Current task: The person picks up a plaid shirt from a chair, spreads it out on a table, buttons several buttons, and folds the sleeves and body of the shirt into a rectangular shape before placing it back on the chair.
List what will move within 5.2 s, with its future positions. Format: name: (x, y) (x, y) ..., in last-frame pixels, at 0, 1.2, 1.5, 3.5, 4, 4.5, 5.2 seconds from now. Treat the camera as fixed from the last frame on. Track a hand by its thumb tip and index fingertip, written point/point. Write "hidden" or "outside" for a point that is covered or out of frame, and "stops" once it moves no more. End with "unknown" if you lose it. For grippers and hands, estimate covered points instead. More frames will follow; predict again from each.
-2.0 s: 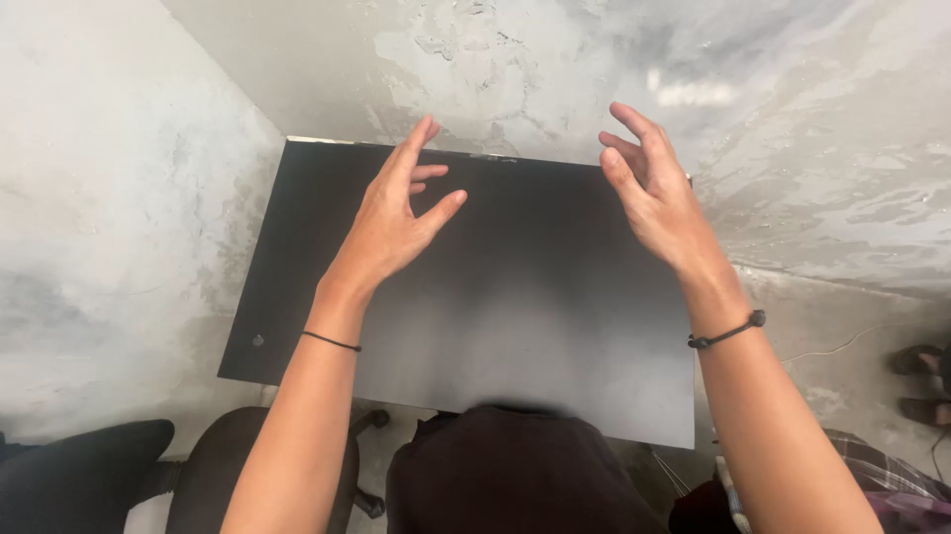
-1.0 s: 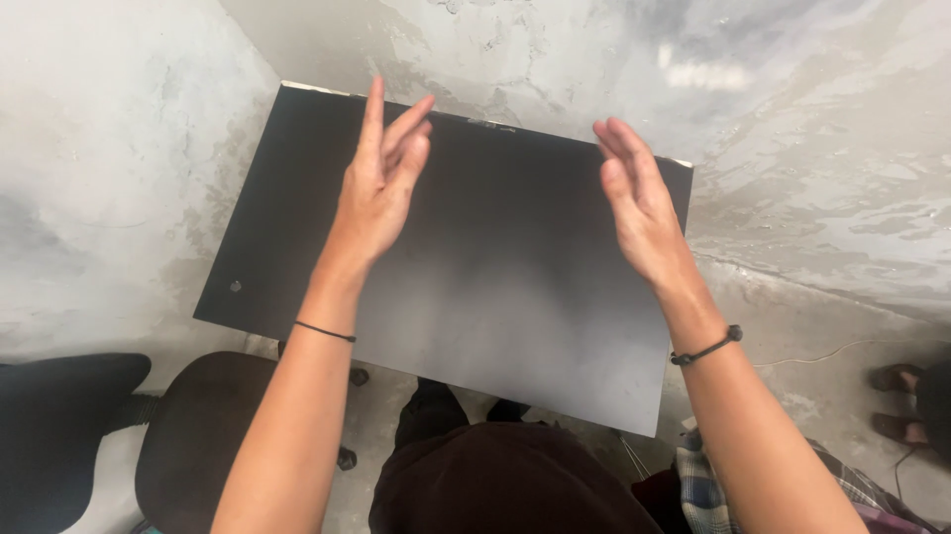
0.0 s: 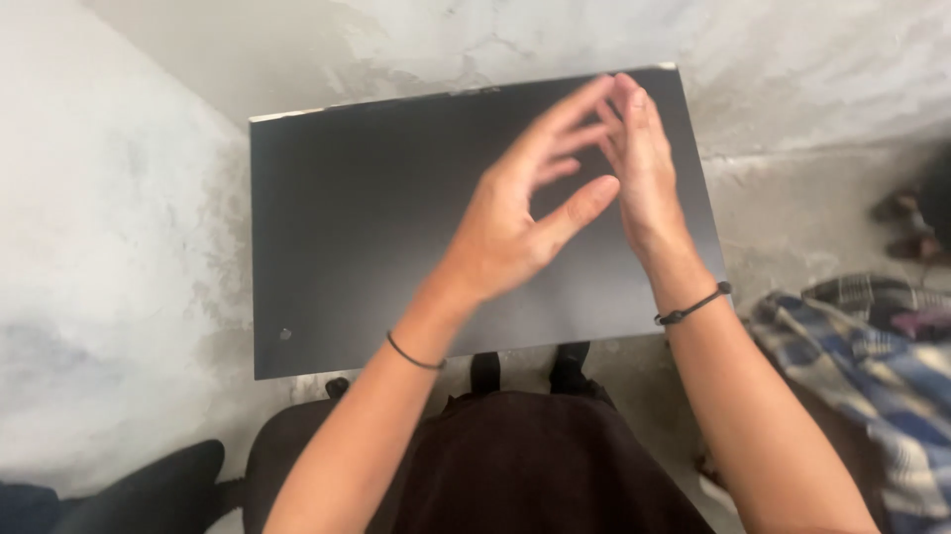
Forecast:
blue and cream plaid shirt: (874, 389) (874, 389) (874, 389) (683, 288) (563, 242) (471, 286) (420, 255)
left hand: (613, 194)/(590, 94) (656, 282)/(663, 228) (641, 276)/(643, 229) (434, 31)/(425, 22) (308, 84)/(278, 36) (196, 78)/(216, 77) (254, 214)/(259, 223)
right hand: (645, 103)/(624, 79) (831, 372)/(828, 355) (777, 339)/(790, 328) outside outside (690, 121)/(744, 30) (584, 155)/(579, 154)

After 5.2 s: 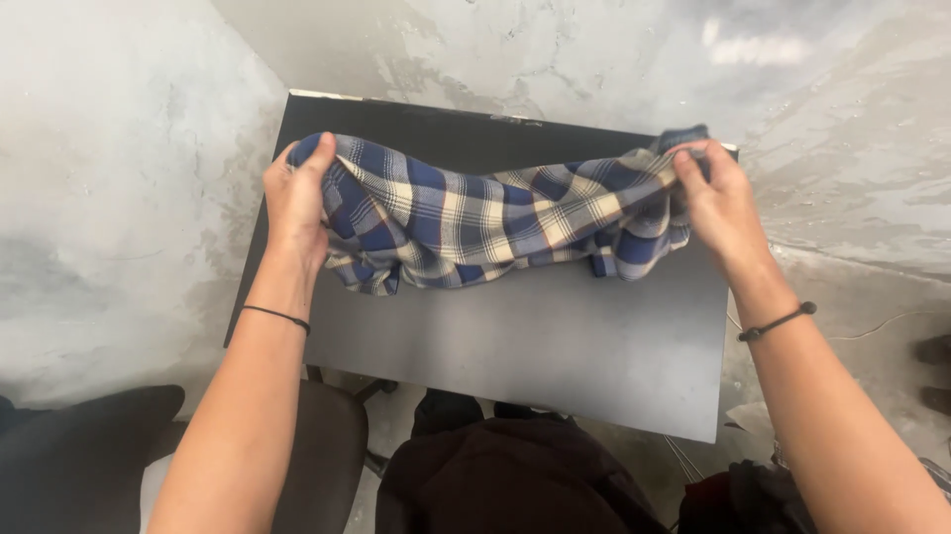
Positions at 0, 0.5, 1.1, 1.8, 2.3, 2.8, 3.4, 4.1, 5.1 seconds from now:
blue and cream plaid shirt: (490, 220) (494, 175) (484, 225) (461, 240) (542, 233) (524, 220) (478, 240) (454, 254) (488, 188)
left hand: (329, 140)/(331, 151) (310, 154)/(300, 118) (411, 261)/(399, 229) (453, 258)/(456, 237) (450, 288)/(439, 274) (430, 295)/(428, 273) (488, 250)/(495, 261) (449, 228)/(479, 240) (507, 240)/(482, 201)
right hand: (681, 158)/(673, 156) (711, 138)/(752, 65) (597, 202)/(597, 150) (561, 277)/(553, 256) (715, 178)/(704, 166) (705, 204)/(687, 191) (507, 310)/(500, 292) (514, 284)/(549, 237) (612, 185)/(623, 144)

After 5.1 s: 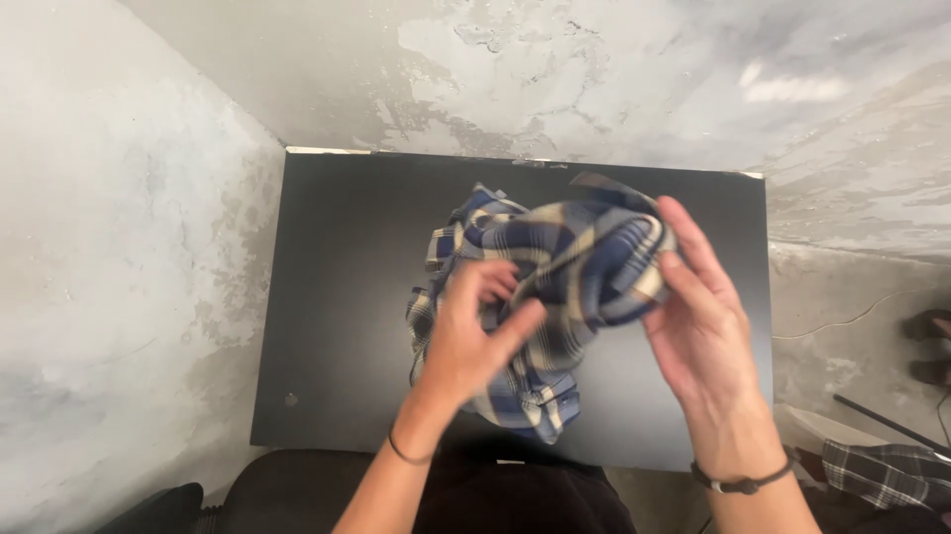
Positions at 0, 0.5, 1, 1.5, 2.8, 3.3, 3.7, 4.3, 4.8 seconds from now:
blue and cream plaid shirt: (532, 289) (552, 326) (556, 326) (619, 341) (629, 253) (558, 333) (532, 311) (525, 320) (515, 322)
left hand: (536, 313)/(501, 263) (593, 350)/(584, 301) (466, 289)/(443, 247) (500, 298)/(499, 290) (446, 259)/(443, 241) (534, 291)/(552, 279) (542, 307)/(531, 271) (538, 308)/(517, 241) (541, 311)/(539, 296)
right hand: (661, 261)/(660, 200) (653, 279)/(659, 225) (717, 254)/(707, 229) (765, 263)/(724, 260) (831, 203)/(807, 177) (585, 293)/(565, 290) (541, 336)/(543, 280) (532, 332)/(533, 305) (566, 280)/(559, 246)

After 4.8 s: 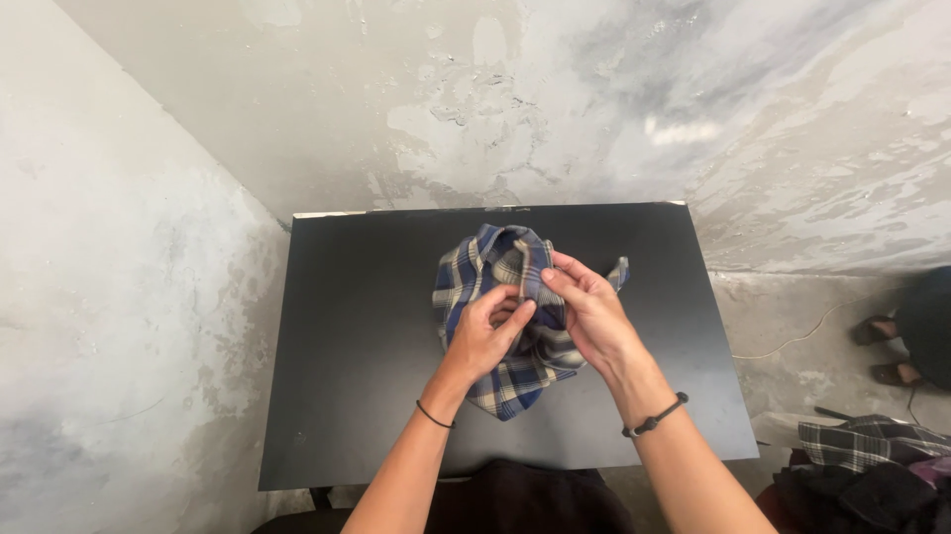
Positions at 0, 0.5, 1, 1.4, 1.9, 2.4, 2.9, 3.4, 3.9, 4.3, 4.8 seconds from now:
blue and cream plaid shirt: (511, 316) (514, 329) (516, 331) (520, 346) (532, 350) (549, 361) (556, 357) (555, 353) (556, 356) (561, 369) (540, 365)
left hand: (530, 303)/(528, 295) (518, 272)/(511, 270) (488, 261)/(484, 265) (523, 301)/(515, 287) (537, 316)/(524, 306) (558, 353)/(549, 335) (576, 355)/(562, 336) (568, 357)/(561, 344) (551, 346)/(549, 345) (561, 326)/(536, 292) (515, 340)/(504, 334)
right hand: (546, 274)/(537, 253) (538, 295)/(535, 290) (560, 270)/(563, 264) (531, 300)/(536, 297) (548, 320)/(548, 309) (563, 349)/(560, 342) (573, 344)/(572, 342) (573, 353)/(571, 346) (578, 352)/(570, 341) (577, 353)/(567, 336) (596, 318)/(590, 303)

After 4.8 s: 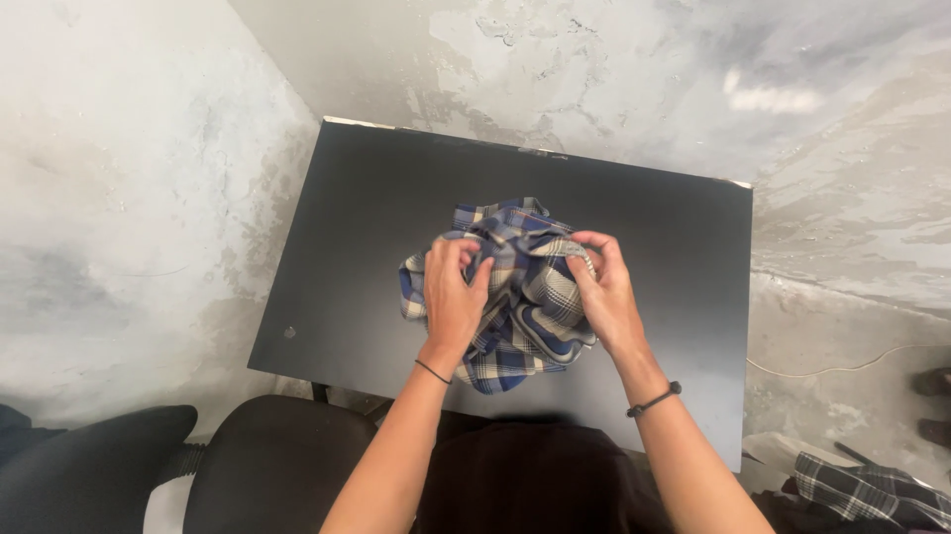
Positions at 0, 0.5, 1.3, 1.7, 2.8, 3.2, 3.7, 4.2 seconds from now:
blue and cream plaid shirt: (505, 294) (503, 287) (501, 247) (491, 254) (498, 257) stops
left hand: (488, 265)/(478, 257) (502, 274)/(497, 263) (516, 206)/(514, 190) (500, 272)/(504, 268) (514, 301)/(514, 297) stops
right hand: (571, 257)/(572, 242) (554, 253)/(534, 260) (556, 217)/(560, 200) (531, 278)/(526, 269) (525, 303)/(531, 303) (529, 295)/(534, 293) (532, 305)/(531, 294) (523, 307)/(528, 299)

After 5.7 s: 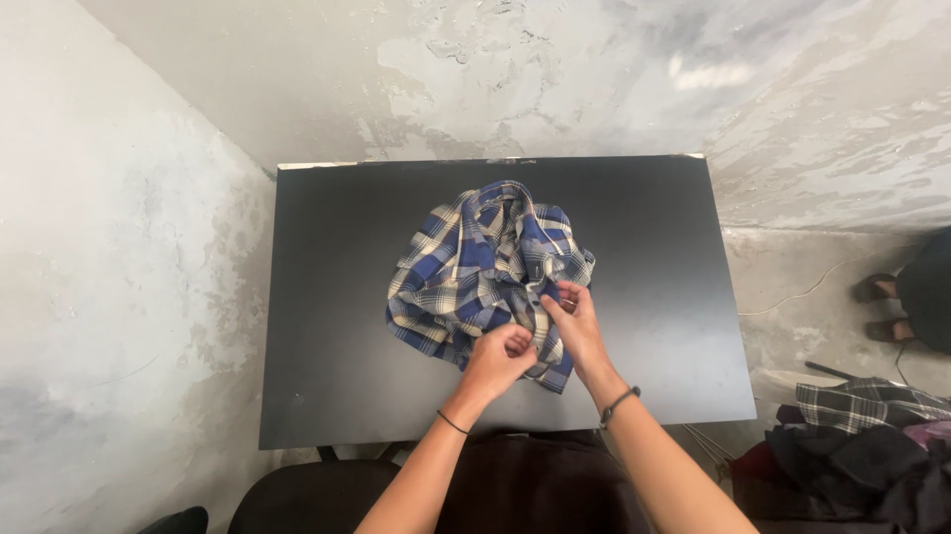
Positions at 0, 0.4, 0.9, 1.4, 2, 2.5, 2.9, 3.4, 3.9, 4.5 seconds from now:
blue and cream plaid shirt: (487, 282) (492, 279) (490, 279) (490, 276) (492, 274) (501, 282) (510, 286) stops
left hand: (536, 350)/(533, 343) (525, 320)/(526, 316) (525, 316)/(528, 311) (527, 309)/(527, 303) (533, 304)/(532, 297) (545, 296)/(543, 289) (549, 298)/(549, 291) (546, 300)/(547, 293) (550, 307)/(544, 300) (543, 314)/(539, 307)
right hand: (546, 298)/(555, 289) (531, 333)/(536, 325) (539, 318)/(542, 311) (537, 312)/(538, 308) (542, 307)/(540, 304) (557, 296)/(551, 294) (560, 300)/(554, 293) (564, 305)/(552, 295) (558, 313)/(555, 304) (550, 314)/(545, 314)

